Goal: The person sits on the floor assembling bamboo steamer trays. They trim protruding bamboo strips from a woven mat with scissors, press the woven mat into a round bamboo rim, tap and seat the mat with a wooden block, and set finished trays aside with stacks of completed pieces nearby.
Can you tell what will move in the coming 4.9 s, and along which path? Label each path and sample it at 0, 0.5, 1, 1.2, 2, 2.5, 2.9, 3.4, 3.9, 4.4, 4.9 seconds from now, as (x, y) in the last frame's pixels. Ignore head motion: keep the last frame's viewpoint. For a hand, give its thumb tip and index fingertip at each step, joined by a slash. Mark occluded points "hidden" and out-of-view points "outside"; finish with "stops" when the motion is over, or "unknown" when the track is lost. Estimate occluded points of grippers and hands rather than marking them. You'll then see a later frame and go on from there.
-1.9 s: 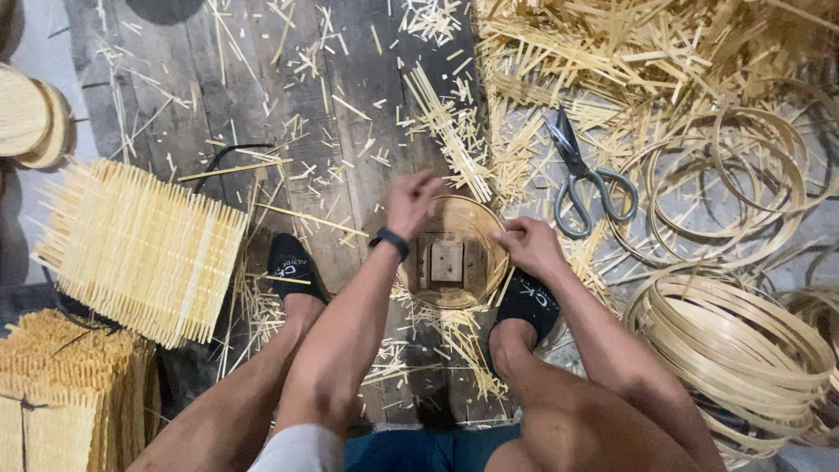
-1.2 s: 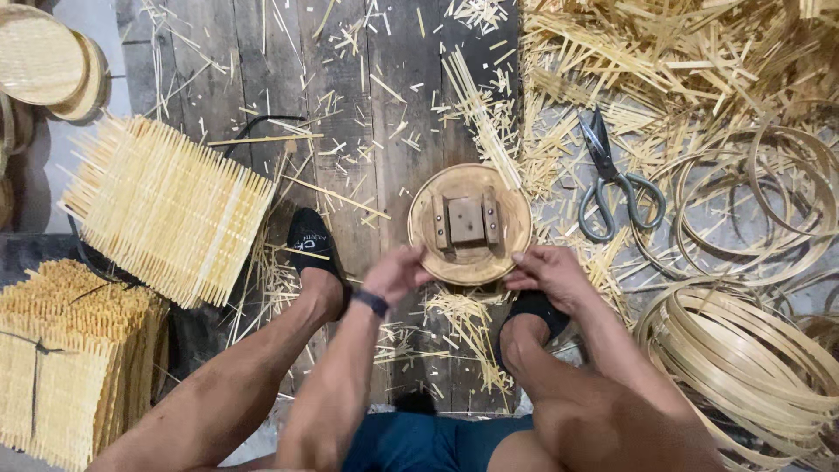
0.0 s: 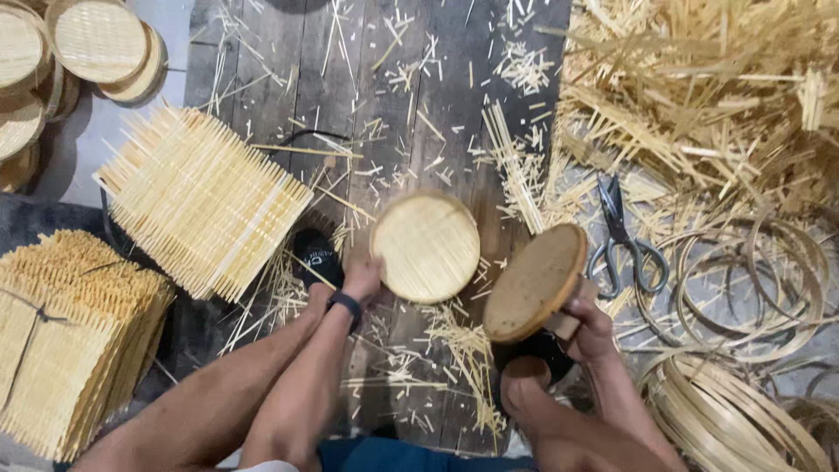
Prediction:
round woven bamboo tray: (426, 246) outside stops
round wooden mold with block handle: (535, 285) (516, 274) (484, 243) (485, 242) hidden hidden hidden hidden hidden hidden hidden
square woven bamboo mat: (204, 202) (204, 202) (204, 202) (197, 196) (467, 247) (446, 239) (459, 242) (472, 247) stops
thin bamboo rim hoop: hidden hidden hidden hidden hidden (755, 279) (736, 191) (537, 284) (478, 216) (510, 392) (518, 305)
left hand: (378, 245)/(388, 245) (486, 224)/(490, 236) (309, 222)/(290, 196) (265, 210)/(257, 195) (411, 233)/(403, 227) (384, 222)/(357, 202) (409, 192)/(397, 169) (464, 198)/(461, 229) (391, 163)/(408, 184) (485, 204)/(490, 277) (451, 216)/(472, 218)
right hand: (570, 305)/(549, 281) (551, 288)/(531, 270) (524, 275)/(520, 275) (562, 262)/(565, 258) (518, 264)/(524, 260) (717, 282)/(771, 279) (743, 264)/(734, 257) (639, 212)/(609, 245) (532, 287)/(546, 257) (491, 291)/(493, 288) (547, 242)/(557, 219)

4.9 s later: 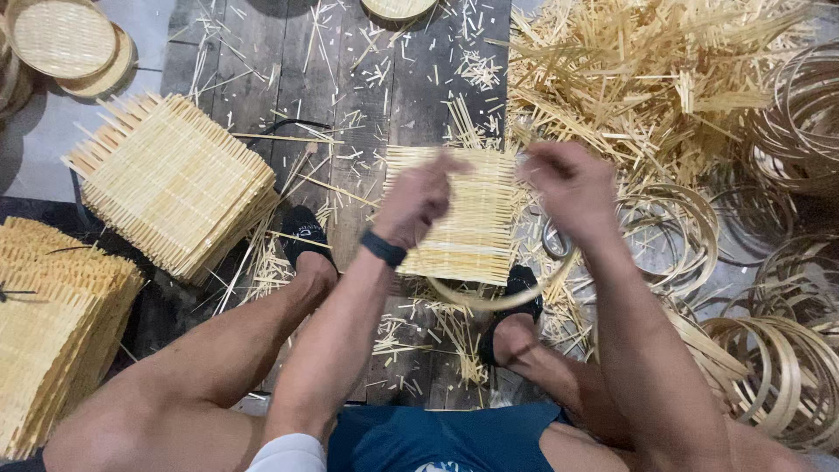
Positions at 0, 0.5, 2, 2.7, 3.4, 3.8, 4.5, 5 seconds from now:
thin bamboo rim hoop: (498, 233) (472, 215) (447, 220) (446, 223) (448, 222) (445, 228) (442, 223) (447, 229)
left hand: (438, 163)/(453, 171) (411, 142)/(404, 166) (398, 214)/(390, 205) (423, 180)/(412, 168) (452, 167)/(452, 170) (452, 165)/(442, 178) (432, 162)/(421, 181) (440, 261)/(439, 244)
right hand: (520, 169)/(524, 158) (542, 163)/(535, 196) (497, 207)/(504, 203) (462, 235)/(477, 211) (459, 182)/(461, 172) (471, 164)/(463, 175) (454, 158)/(460, 165) (559, 247)/(573, 238)

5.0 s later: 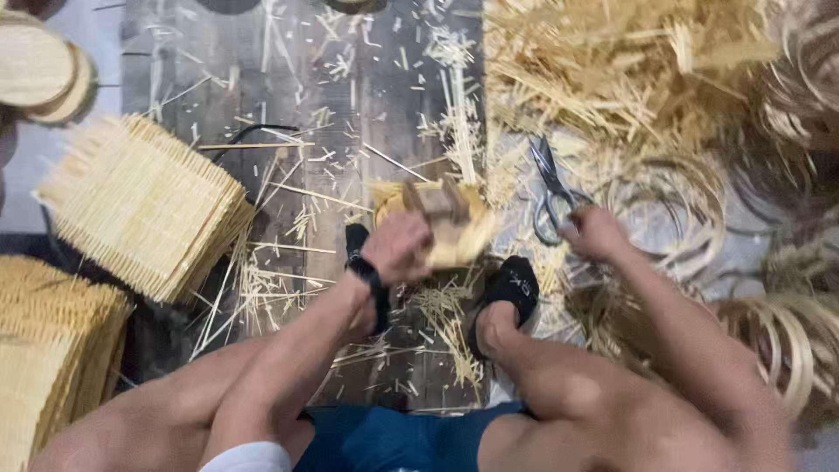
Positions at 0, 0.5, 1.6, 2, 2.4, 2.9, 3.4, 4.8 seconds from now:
round wooden mold with block handle: (435, 216) (407, 209) (439, 219) (452, 223) (449, 224) (442, 224) (446, 227) (439, 228)
square woven bamboo mat: (433, 226) (407, 212) (438, 222) (451, 225) (449, 225) (441, 225) stops
thin bamboo rim hoop: (433, 226) (407, 212) (438, 222) (451, 225) (449, 225) (441, 225) stops
large metal scissors: (556, 191) (558, 194) (535, 234) (528, 236) (523, 222) (508, 209) stops
left hand: (429, 258)/(425, 242) (436, 221)/(371, 182) (463, 247)/(436, 189) (483, 248)/(448, 211) (476, 256)/(451, 196) (448, 262)/(453, 198) (476, 237)/(447, 189) (447, 264)/(440, 199)
right hand: (554, 230)/(570, 219) (556, 238)/(574, 225) (519, 251)/(543, 260) (532, 255)/(554, 253) (534, 236)/(550, 227) (524, 229)/(546, 214) (530, 223)/(544, 217) (514, 224)/(533, 205)

